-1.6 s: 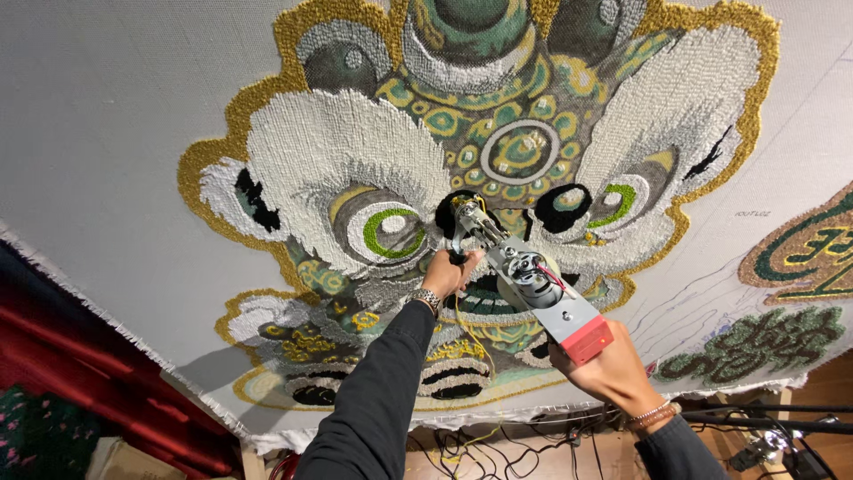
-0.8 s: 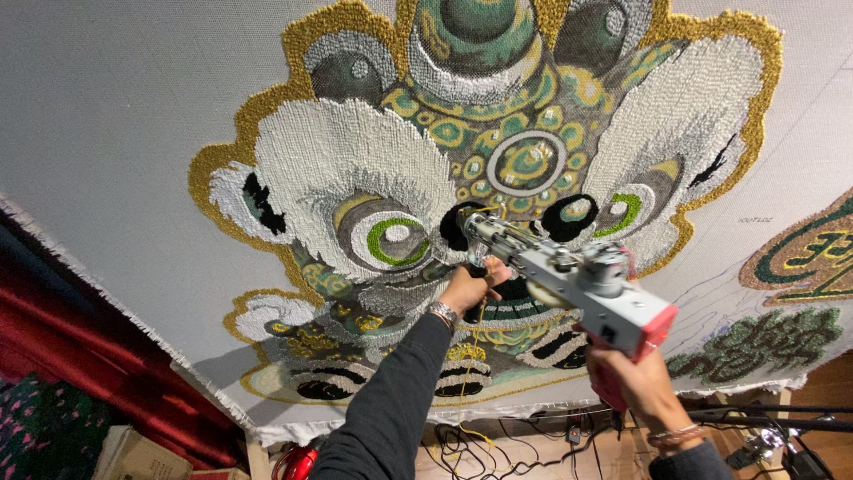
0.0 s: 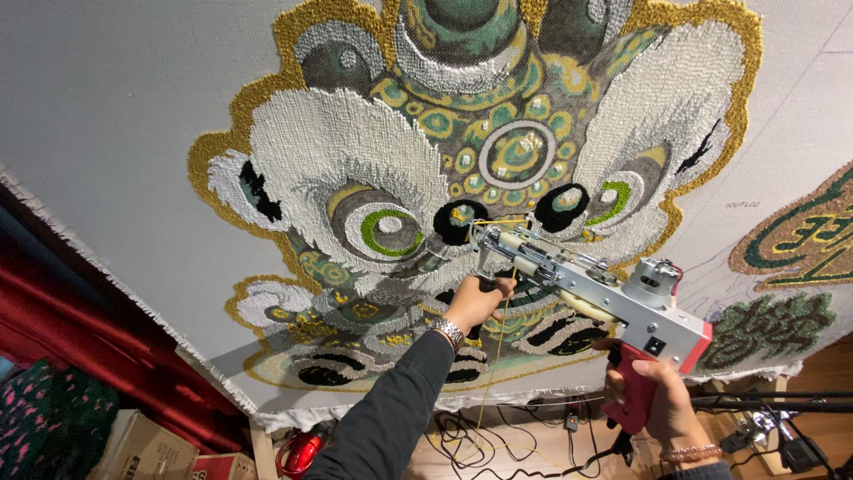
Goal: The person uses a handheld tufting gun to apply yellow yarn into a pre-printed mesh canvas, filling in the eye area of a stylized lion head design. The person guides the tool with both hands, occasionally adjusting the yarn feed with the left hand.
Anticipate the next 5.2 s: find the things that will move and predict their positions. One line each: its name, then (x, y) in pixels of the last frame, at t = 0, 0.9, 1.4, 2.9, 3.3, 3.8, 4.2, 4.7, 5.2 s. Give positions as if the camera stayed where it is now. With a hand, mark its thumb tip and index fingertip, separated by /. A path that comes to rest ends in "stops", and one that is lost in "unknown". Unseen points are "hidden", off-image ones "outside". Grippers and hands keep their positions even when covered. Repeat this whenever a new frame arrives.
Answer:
red and silver tufting gun: (613, 304) (605, 297) (588, 286) (570, 287) (618, 304) (621, 314) (610, 313) (596, 301) (553, 289)
left hand: (506, 285)/(512, 288) (499, 293)/(494, 297) (496, 280)/(494, 282) (498, 258)/(495, 254) (527, 287)/(524, 282) (527, 292)/(526, 295) (517, 298)/(515, 301) (509, 285)/(504, 288) (477, 262)/(463, 274)
right hand: (640, 364)/(609, 348) (627, 356)/(590, 340) (603, 344)/(577, 331) (577, 343)/(560, 331) (640, 363)/(593, 347) (643, 377)/(599, 361) (625, 370)/(583, 358) (608, 355)/(567, 346) (547, 328)/(526, 334)

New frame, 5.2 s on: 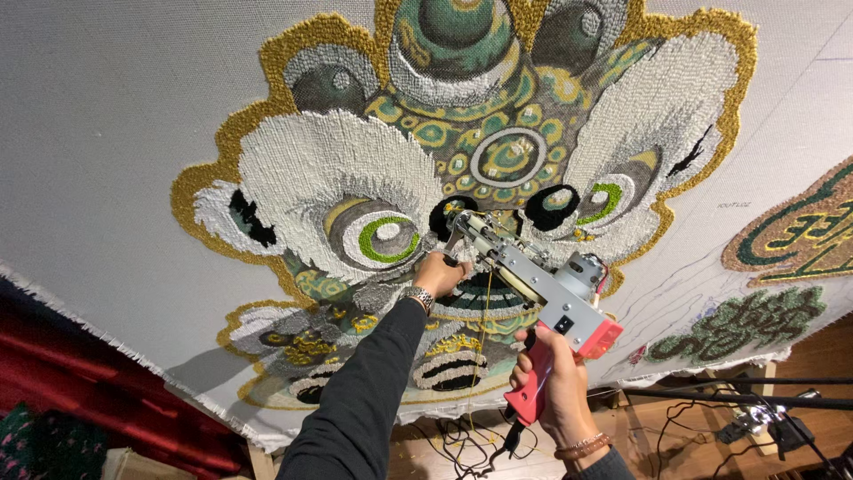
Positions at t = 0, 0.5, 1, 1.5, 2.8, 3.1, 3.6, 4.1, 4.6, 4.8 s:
red and silver tufting gun: (546, 291) (554, 297) (552, 297) (554, 300) (602, 303) (627, 316) (642, 320) (664, 328) stops
left hand: (470, 266)/(457, 277) (471, 266)/(460, 277) (476, 265)/(468, 273) (483, 264)/(474, 276) (513, 282)/(509, 278) (526, 286)/(527, 282) (476, 251)/(463, 251) (465, 232)/(458, 234) (467, 238)/(463, 239) (467, 242)/(462, 243)
right hand: (543, 332)/(522, 338) (552, 341)/(525, 345) (552, 345)/(530, 349) (549, 353)/(536, 353) (617, 361)/(582, 349) (650, 377)/(605, 355) (662, 386)/(616, 362) (682, 394)/(635, 368) stops

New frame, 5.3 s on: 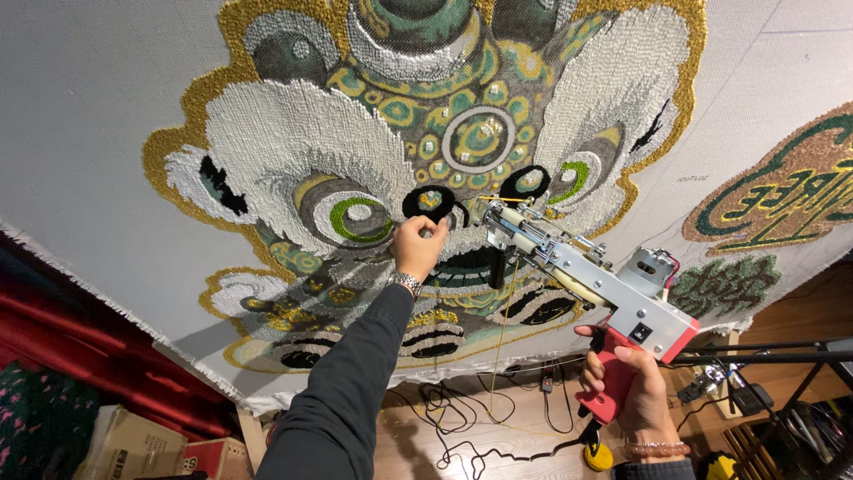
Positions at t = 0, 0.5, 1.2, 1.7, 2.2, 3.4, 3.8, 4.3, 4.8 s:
red and silver tufting gun: (606, 288) (573, 289) (562, 283) (553, 275) (566, 281) (561, 273) (544, 266) (507, 257) (511, 261)
left hand: (444, 225)/(432, 234) (488, 269)/(485, 260) (479, 271)/(479, 274) (476, 264)/(476, 266) (474, 269)/(470, 279) (469, 266)/(465, 276) (461, 258)/(459, 263) (440, 248)/(442, 250) (441, 250)/(429, 258)
right hand: (622, 349)/(582, 329) (585, 344)/(547, 330) (571, 335)/(537, 324) (560, 328)/(526, 317) (578, 333)/(539, 323) (570, 326)/(530, 317) (548, 319)/(513, 312) (492, 300)/(473, 299) (499, 304)/(477, 304)

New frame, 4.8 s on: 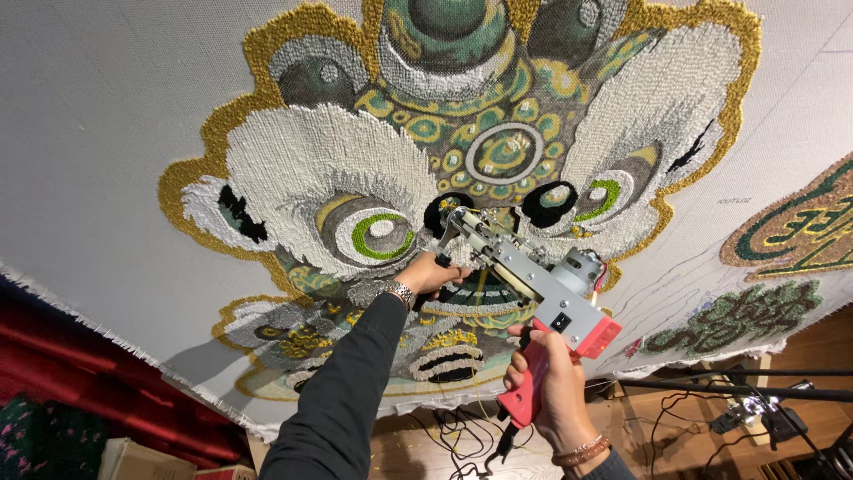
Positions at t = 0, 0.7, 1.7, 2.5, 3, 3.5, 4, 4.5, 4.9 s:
red and silver tufting gun: (544, 285) (546, 282) (542, 290) (547, 295) (545, 290) (608, 297) (639, 303) (657, 300) (657, 302)
left hand: (467, 271)/(455, 279) (459, 260)/(454, 273) (469, 258)/(456, 271) (475, 257)/(468, 268) (479, 256)/(469, 273) (511, 272)/(506, 258) (539, 282)/(536, 284) (527, 274)/(514, 256) (454, 225)/(447, 217)
right hand: (538, 333)/(513, 331) (528, 339)/(514, 329) (525, 345)/(519, 342) (536, 353)/(529, 345) (535, 345)/(531, 343) (606, 360)/(582, 342) (649, 372)/(618, 352) (662, 369)/(629, 344) (665, 370)/(633, 346)

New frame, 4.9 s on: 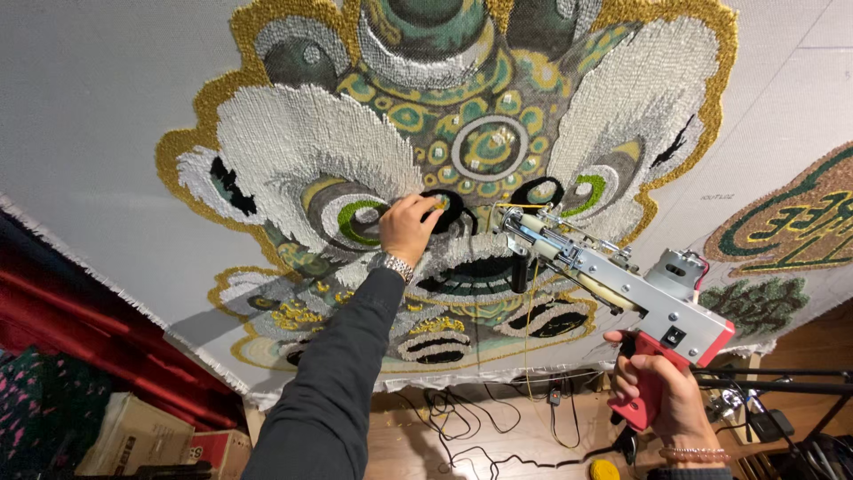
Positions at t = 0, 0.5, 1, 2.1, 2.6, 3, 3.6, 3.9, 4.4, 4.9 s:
left hand: (440, 212)/(434, 204) (433, 205)/(429, 204) (443, 212)/(436, 202) (435, 210)/(432, 208) (427, 196)/(425, 197) (431, 207)/(427, 208) (444, 211)/(436, 210) (446, 211)/(435, 206) (434, 202)/(431, 206) (431, 213)/(421, 217)

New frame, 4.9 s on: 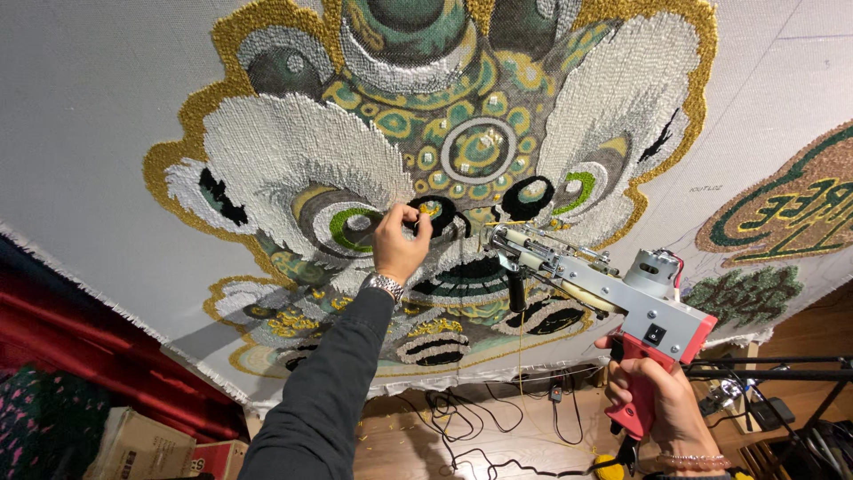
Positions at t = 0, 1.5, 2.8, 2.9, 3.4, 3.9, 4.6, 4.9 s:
red and silver tufting gun: (620, 295) (622, 297) (623, 294) (623, 293) (632, 305) (623, 297) (637, 278) (636, 288)
short piece of yellow yarn: (424, 209) (424, 219) (426, 227) (426, 236) hidden hidden hidden hidden
left hand: (423, 216)/(414, 220) (418, 227)/(418, 226) (421, 225)/(424, 228) (427, 234)/(427, 242) (434, 199)/(417, 210) (414, 189)/(420, 197) (502, 297)/(486, 266) (519, 291)/(511, 270)
right hand: (629, 363)/(601, 343) (634, 366)/(607, 347) (634, 365)/(606, 346) (633, 365)/(606, 344) (641, 374)/(615, 353) (636, 369)/(606, 347) (664, 356)/(625, 338) (661, 369)/(621, 352)

